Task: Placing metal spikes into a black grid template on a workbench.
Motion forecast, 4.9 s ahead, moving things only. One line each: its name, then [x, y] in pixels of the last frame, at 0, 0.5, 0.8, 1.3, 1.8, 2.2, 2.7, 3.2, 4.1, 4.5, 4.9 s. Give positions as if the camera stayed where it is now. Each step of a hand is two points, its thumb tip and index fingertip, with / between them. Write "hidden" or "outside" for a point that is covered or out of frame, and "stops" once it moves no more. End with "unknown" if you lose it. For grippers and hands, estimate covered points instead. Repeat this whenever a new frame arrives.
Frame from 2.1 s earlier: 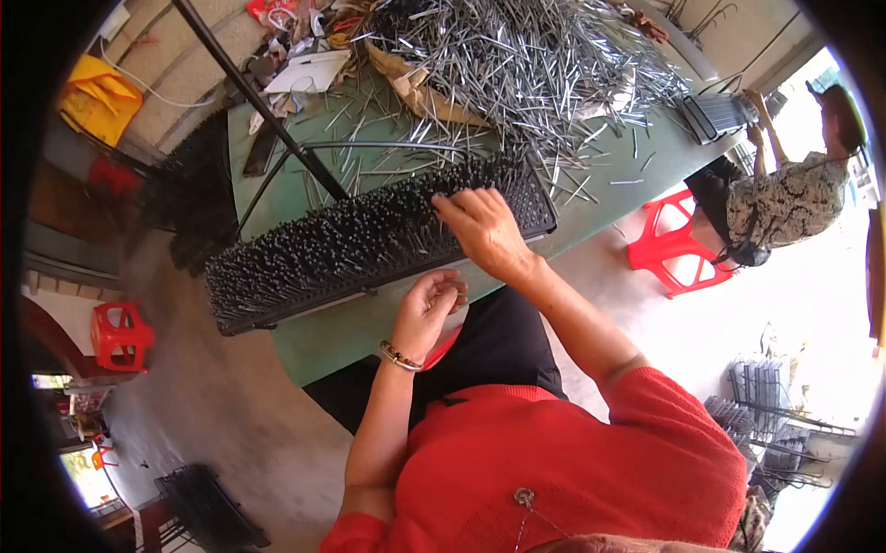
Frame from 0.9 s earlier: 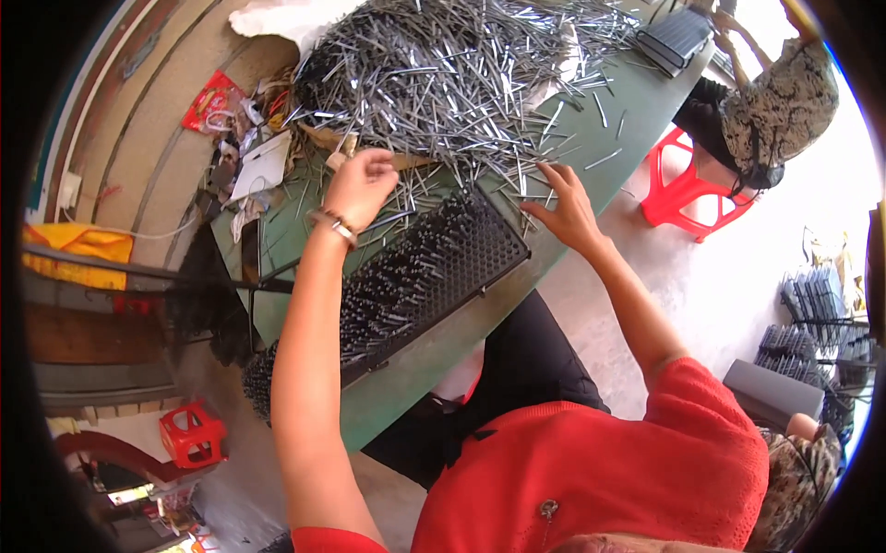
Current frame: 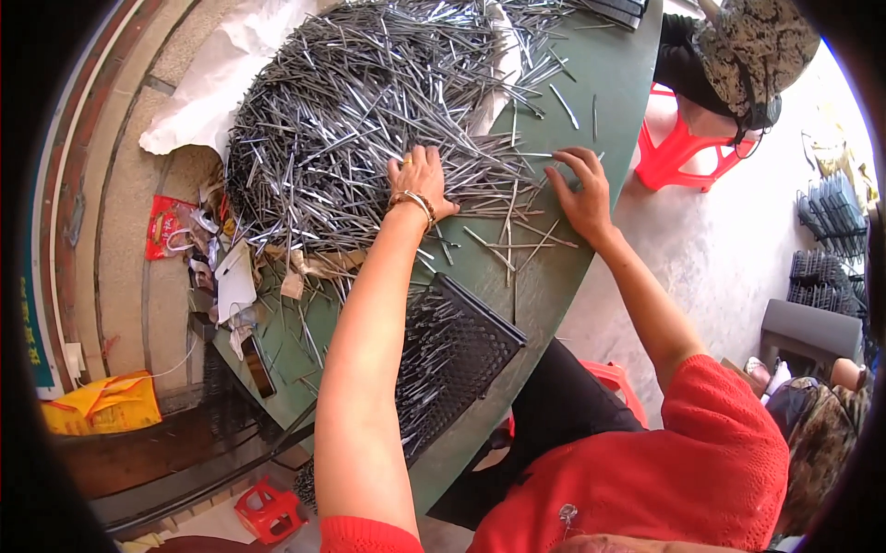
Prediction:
bundle of metal spikes: hidden [469, 180] [476, 179] [410, 110] [434, 133] [408, 129] [382, 167] [314, 292] [477, 431] [495, 440] [495, 444]
left hand: [452, 210]/[430, 150] [464, 209]/[460, 148] [471, 214]/[461, 183] [443, 123]/[431, 119] [465, 141]/[455, 132] [402, 100]/[410, 100] [349, 147]/[355, 145] [286, 261]/[300, 258] [497, 430]/[493, 413] [517, 440]/[516, 428] [516, 447]/[515, 433]
right hand: [552, 173]/[558, 156] [553, 172]/[556, 163] [553, 173]/[557, 169] [563, 165]/[567, 158] [561, 170]/[563, 163] [564, 166]/[565, 160] [416, 135]/[405, 138] [416, 183]/[408, 170] [448, 382]/[441, 363] [422, 342]/[411, 327] [425, 336]/[417, 325]

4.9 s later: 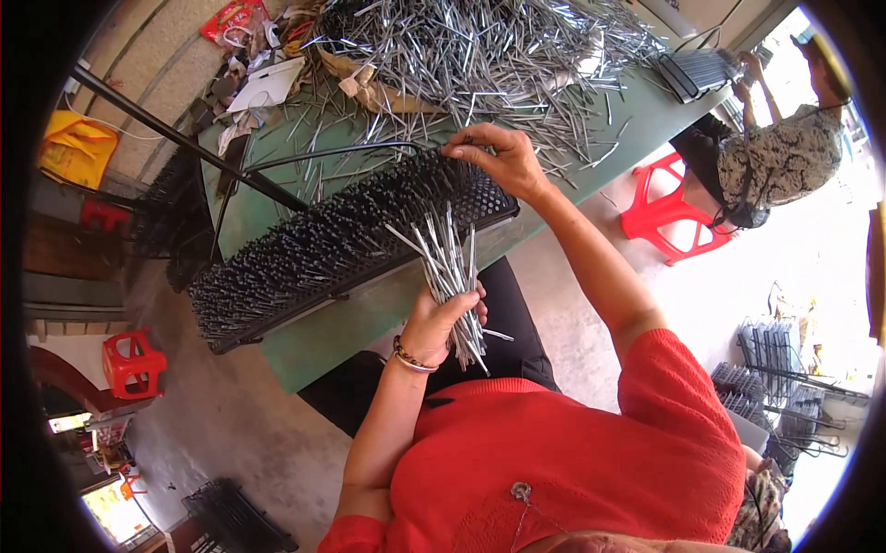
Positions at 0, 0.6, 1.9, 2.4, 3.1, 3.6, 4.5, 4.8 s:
bundle of metal spikes: [454, 286] [454, 283] [462, 282] [471, 277] [468, 281] [460, 284] [438, 298] [429, 299]
left hand: [475, 295]/[476, 286] [476, 293]/[477, 283] [480, 291]/[483, 279] [491, 298]/[489, 277] [489, 290]/[490, 280] [478, 296]/[480, 285] [453, 307]/[454, 291] [443, 304]/[450, 293]
right hand: [457, 152]/[454, 143] [447, 159]/[446, 146] [456, 175]/[445, 154] [446, 173]/[439, 167] [477, 135]/[478, 125] [474, 138]/[477, 131] [456, 209]/[466, 227] [446, 222]/[461, 245]

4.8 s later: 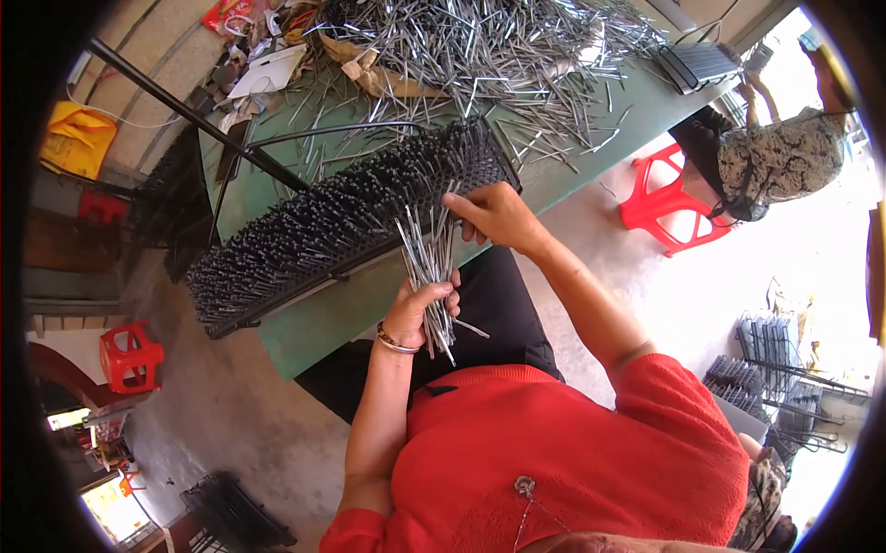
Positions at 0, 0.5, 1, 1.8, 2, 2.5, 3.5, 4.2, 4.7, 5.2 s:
bundle of metal spikes: [431, 281] [437, 284] [333, 281] [275, 333] [272, 330] [255, 355] [274, 317] [347, 299] [369, 283] [432, 276]
left hand: [445, 285]/[452, 275] [452, 295]/[454, 280] [366, 289]/[355, 272] [291, 311]/[275, 312] [285, 311]/[270, 315] [260, 333]/[251, 336] [274, 305]/[267, 289] [362, 290]/[344, 282] [388, 288]/[389, 283] [454, 283]/[462, 284]
right hand: [448, 202]/[463, 226] [470, 170]/[468, 169] [481, 127]/[489, 120] [468, 139]/[472, 122] [470, 138]/[475, 121] [466, 146]/[460, 133] [331, 275]/[321, 264] [489, 124]/[489, 112] [481, 134]/[476, 115] [439, 224]/[437, 223]

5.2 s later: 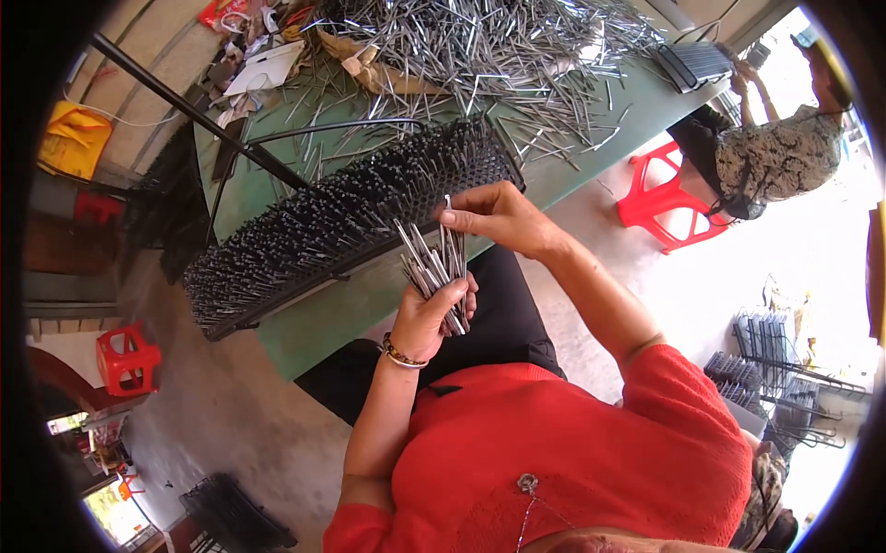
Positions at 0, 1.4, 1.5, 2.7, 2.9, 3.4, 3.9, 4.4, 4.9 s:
bundle of metal spikes: [438, 274] [447, 270] [447, 270] [453, 264] [452, 267] [452, 267] [442, 264] [446, 269] [445, 274]
left hand: [461, 281]/[468, 282] [464, 278]/[468, 267] [464, 278]/[468, 267] [472, 273]/[474, 259] [471, 275]/[474, 262] [471, 275]/[472, 259] [463, 268]/[464, 247] [465, 270]/[468, 253] [465, 275]/[466, 257]
right hand: [445, 220]/[443, 220] [438, 157]/[436, 142] [438, 158]/[435, 143] [480, 127]/[483, 123] [479, 131]/[483, 124] [453, 154]/[459, 145] [452, 210]/[454, 208] [463, 143]/[463, 136] [454, 145]/[449, 137]

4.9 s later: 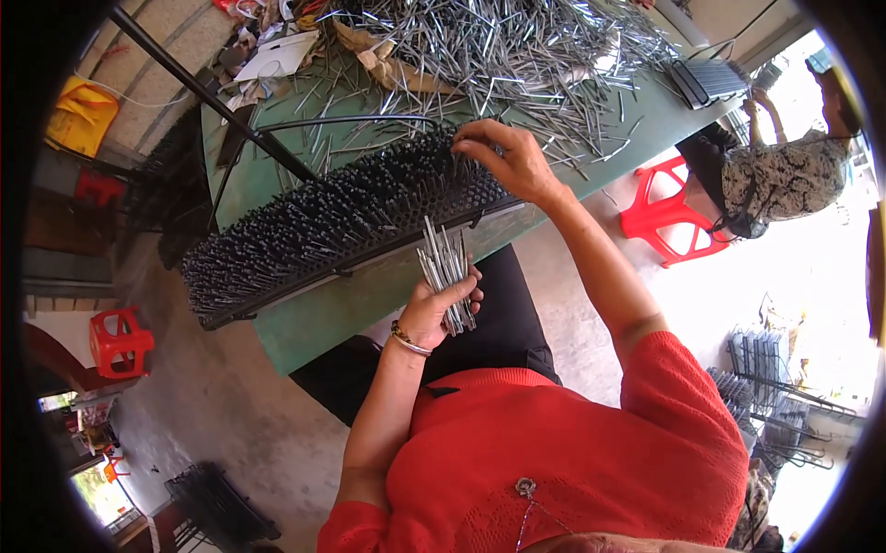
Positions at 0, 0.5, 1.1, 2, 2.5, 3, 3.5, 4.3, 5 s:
bundle of metal spikes: [448, 276] [446, 277] [449, 279] [438, 281] stops
left hand: [469, 279]/[470, 260] [465, 276]/[466, 260] [465, 278]/[472, 268] [454, 278]/[462, 265] stops
right hand: [466, 147]/[461, 139] [460, 160]/[456, 143] [456, 171]/[445, 155] [446, 246]/[448, 244] [449, 230]/[450, 232] [446, 156]/[444, 148] [446, 169]/[442, 156] [431, 190]/[424, 177] [442, 173]/[438, 138]

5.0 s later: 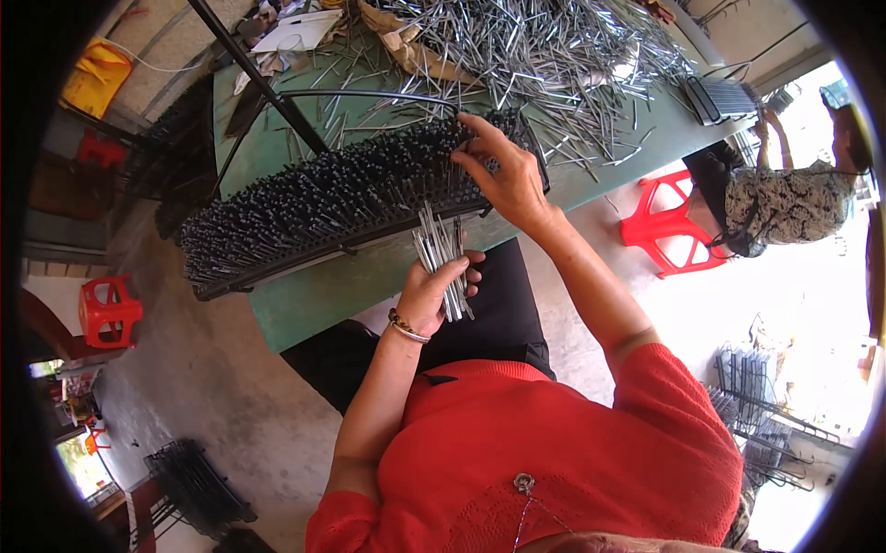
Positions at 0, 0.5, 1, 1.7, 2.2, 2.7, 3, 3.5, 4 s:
bundle of metal spikes: [443, 264] [438, 269] [447, 274] [444, 276] [441, 277] [431, 277] [447, 281] stops
left hand: [464, 260]/[466, 240] [462, 267]/[461, 250] [473, 279]/[473, 257] unknown
right hand: [462, 158]/[462, 123] [460, 169]/[458, 144] [439, 219]/[442, 217] [427, 164]/[425, 150] [418, 191]/[412, 179] [429, 211]/[429, 195] [436, 232]/[439, 229] [447, 155]/[444, 146] [436, 164]/[440, 148]

